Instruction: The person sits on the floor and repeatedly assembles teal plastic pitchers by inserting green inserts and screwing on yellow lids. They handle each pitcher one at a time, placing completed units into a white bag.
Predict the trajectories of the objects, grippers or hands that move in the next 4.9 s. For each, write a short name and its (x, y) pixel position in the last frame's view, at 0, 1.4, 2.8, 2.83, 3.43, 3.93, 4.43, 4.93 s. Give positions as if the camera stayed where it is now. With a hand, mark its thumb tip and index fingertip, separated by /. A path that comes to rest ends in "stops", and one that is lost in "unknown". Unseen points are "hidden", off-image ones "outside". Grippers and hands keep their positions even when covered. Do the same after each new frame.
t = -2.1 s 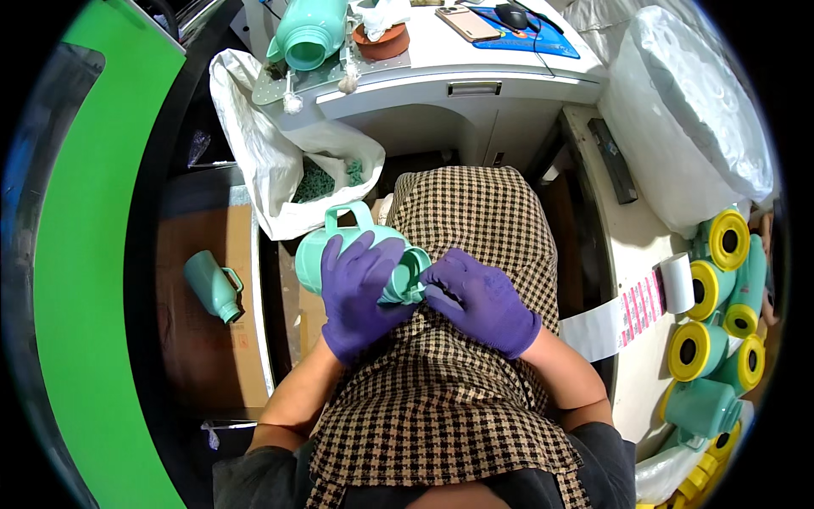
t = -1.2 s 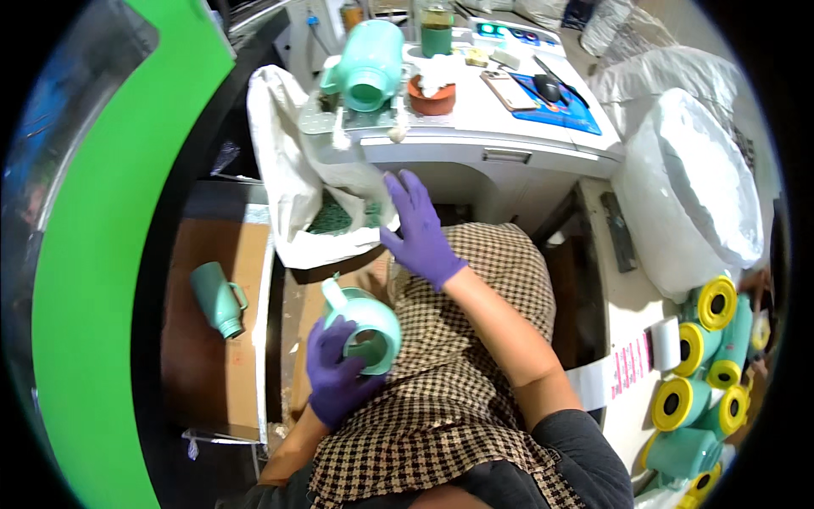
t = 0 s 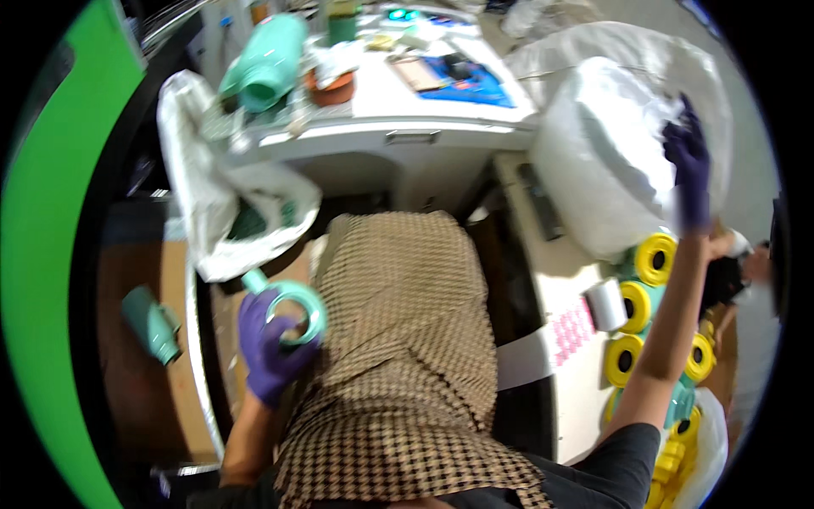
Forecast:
teal plastic pitcher: (293, 312) (290, 305) (389, 296) (387, 296) (386, 295) (186, 298) (206, 100) (270, 56)
teal plastic pitcher: (268, 61) (268, 61) (268, 61) (268, 61) (268, 61) (268, 61) (378, 272) (457, 366)
red and white barcode sticker: hidden hidden (434, 266) (430, 265) (407, 257) hidden hidden hidden
left hand: (314, 333)/(296, 323) (344, 339)/(328, 289) (378, 349)/(392, 360) (375, 349)/(391, 362) (373, 367)/(399, 378) (173, 370)/(159, 351) (226, 181)/(177, 159) (288, 98)/(262, 73)
right hand: (669, 133)/(672, 101) (351, 355)/(327, 334) (445, 260)/(445, 257) (442, 258)/(442, 256) (423, 246)/(446, 222) (288, 129)/(273, 111) (450, 332)/(461, 308) (514, 391)/(526, 367)

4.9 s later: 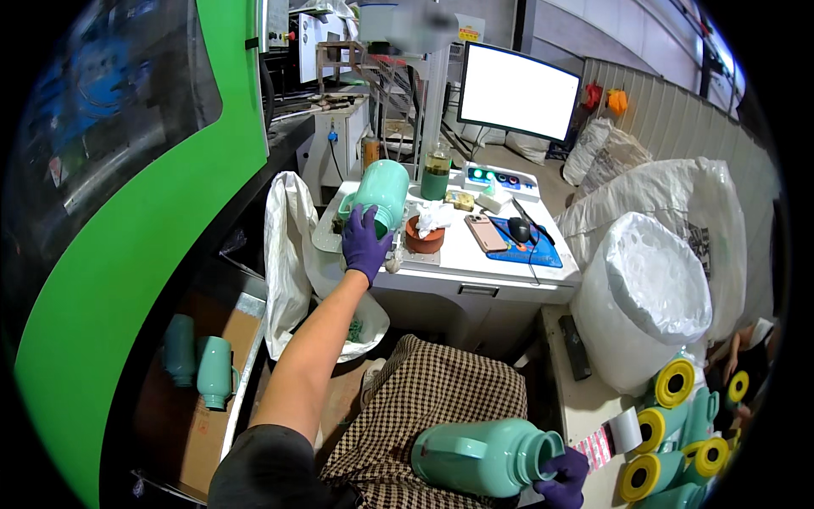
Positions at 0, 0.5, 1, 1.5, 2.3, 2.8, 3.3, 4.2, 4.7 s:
teal plastic pitcher: (486, 458) (466, 444) (428, 385) (433, 380) (396, 388) (482, 406) (481, 417) (630, 403) (685, 440)
yellow screw lid: hidden hidden hidden hidden (507, 428) (546, 405) (545, 424) (665, 429) (697, 424)
left hand: (387, 234)/(372, 207) (457, 438)/(505, 384) (402, 343)/(406, 320) (355, 352)/(362, 338) (341, 401)/(325, 373) (396, 416)/(395, 392) (365, 391)/(373, 385) (489, 496)/(526, 377) (357, 396)/(359, 385)
right hand: (529, 487)/(541, 469) (456, 466)/(466, 431) (682, 502)/(692, 496) unknown

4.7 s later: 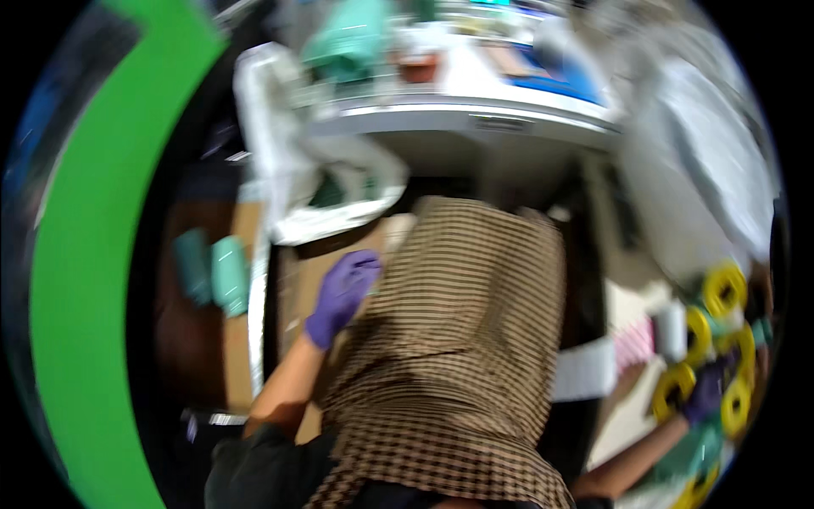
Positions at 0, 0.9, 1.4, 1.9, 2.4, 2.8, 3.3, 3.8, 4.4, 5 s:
teal plastic pitcher: (230, 274) (227, 264) (381, 271) (383, 262) (377, 268) (354, 300) (347, 293) (373, 284) (374, 279) (358, 274)
small teal plastic piece: hidden hidden (398, 290) (424, 304) (447, 317) (504, 319) hidden hidden hidden hidden
left hand: (371, 273)/(373, 258) (209, 276)/(207, 280) (404, 322)/(387, 300) (447, 339)/(455, 312) (446, 319)/(453, 277) (379, 335)/(341, 291) (359, 320)/(348, 306) (393, 317)/(367, 309) (402, 305)/(377, 258) (415, 321)/(408, 268)
right hand: (729, 374)/(736, 349) (641, 305)/(635, 278) (429, 348)/(426, 321) (419, 349)/(419, 316) (449, 323)/(441, 322) (454, 295)/(464, 265) (476, 242)/(464, 208) (699, 144)/(698, 134) (442, 316)/(433, 305) (417, 323)/(398, 307)

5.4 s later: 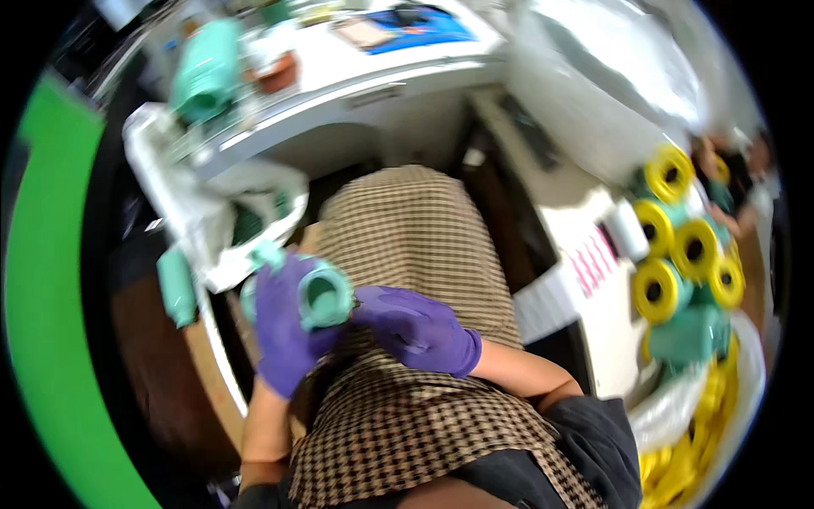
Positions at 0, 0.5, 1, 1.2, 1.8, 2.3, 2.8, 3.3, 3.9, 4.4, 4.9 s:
teal plastic pitcher: (207, 70) (207, 70) (207, 70) (207, 70) (207, 70) (215, 62) (430, 296) (407, 330) (386, 313) (338, 221) (360, 237)
teal plastic pitcher: (300, 293) (392, 256) (392, 260) (395, 260) (373, 257) (146, 276) (189, 69) (188, 73) (200, 74) stops
red and white barcode sticker: hidden hidden hidden (417, 222) (374, 192) hidden hidden hidden hidden hidden (397, 274)
left hand: (338, 313)/(308, 265) (406, 373)/(407, 352) (387, 364)/(417, 367) (404, 352)/(416, 351) (376, 376)/(381, 346) (175, 362)/(155, 359) (218, 112)/(190, 104) (225, 102)/(185, 88) (315, 300)/(310, 229) (266, 259)/(248, 232) (265, 269)/(278, 250)
right hand: (380, 335)/(360, 310) (571, 278)/(583, 269) (548, 257)/(551, 251) (438, 211)/(439, 213) (448, 155)/(469, 130) (234, 101)/(225, 98) (529, 327)/(522, 292) (455, 344)/(446, 305) (475, 329)/(477, 272) (717, 386)/(722, 393) (713, 400)/(712, 408)

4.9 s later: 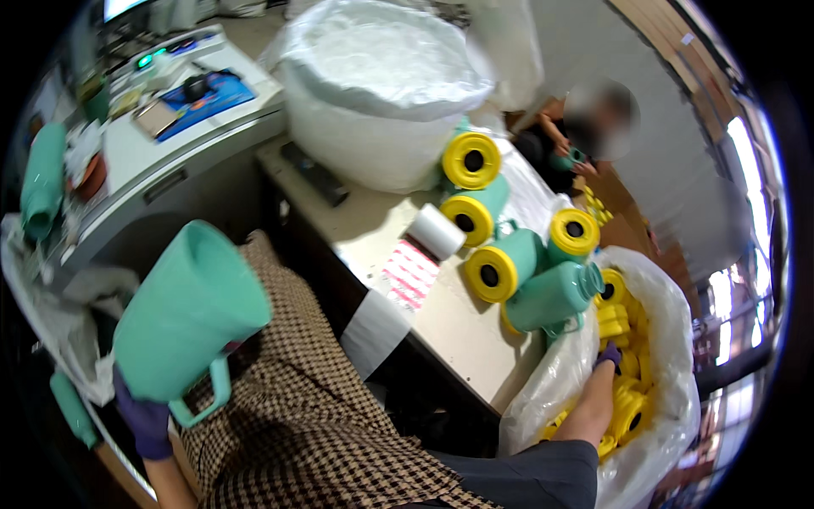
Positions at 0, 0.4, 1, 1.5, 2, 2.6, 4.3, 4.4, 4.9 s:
teal plastic pitcher: (188, 318) (197, 315) (174, 343) (170, 340) (201, 329) (195, 331) (229, 377) (277, 368) (542, 223)
yellow screw lid: hidden hidden hidden hidden hidden hidden (329, 334) (398, 315) (515, 214)
red and white barcode sticker: (230, 346) (264, 326) hidden hidden hidden (266, 327) hidden hidden hidden
left hand: (118, 370)/(124, 348) (120, 368)/(131, 342) (152, 381)/(150, 364) (127, 380)/(135, 355) (158, 375)/(142, 344) (188, 396)/(140, 353) (139, 409)/(119, 371) (157, 395)/(128, 350) (113, 397)/(112, 382)
right hand: (609, 337)/(613, 343) (599, 334)/(613, 338) (546, 322)/(568, 324) (565, 314)/(589, 318) (584, 320)/(606, 326) (602, 325)/(615, 327) (340, 334)/(320, 280) (378, 316)/(355, 277) (540, 237)/(522, 220)

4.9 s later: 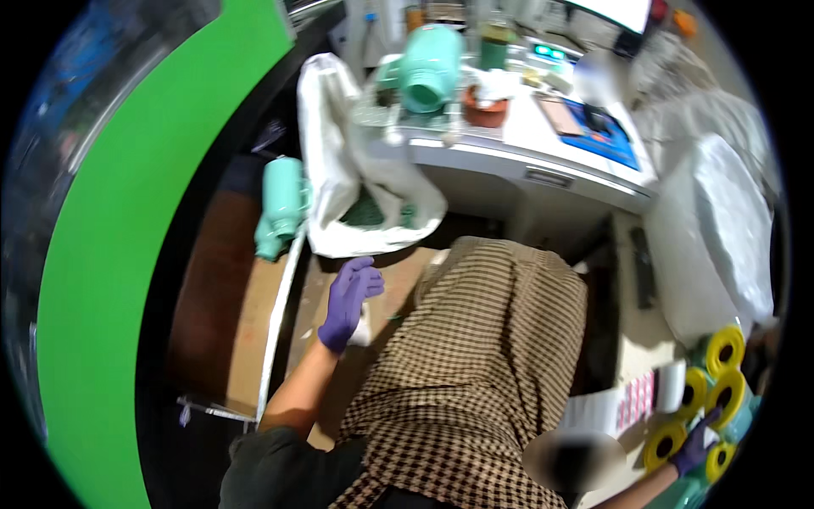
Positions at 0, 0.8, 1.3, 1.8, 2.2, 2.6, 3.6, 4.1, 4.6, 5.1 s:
teal plastic pitcher: (284, 195) (259, 204) (371, 311) (422, 295) (428, 292) (439, 286) (399, 316) (414, 303) stops
small teal plastic piece: hidden hidden (360, 302) (398, 324) (430, 342) (455, 356) hidden hidden hidden hidden
left hand: (363, 273)/(371, 263) (266, 230)/(251, 230) (355, 318)/(347, 298) (446, 357)/(471, 326) (457, 359)/(487, 336) (460, 363)/(497, 330) (410, 346)/(398, 324) (417, 336)/(419, 291) (426, 344)/(426, 300) (427, 335)/(427, 294)
right hand: (714, 436)/(716, 412) (680, 361)/(684, 340) (512, 359)/(520, 337) (447, 362)/(446, 332) (460, 365)/(452, 347) (464, 365)/(461, 357) (438, 249)/(439, 208) (740, 246)/(745, 234) (741, 249)/(741, 242) (737, 239)/(740, 230)

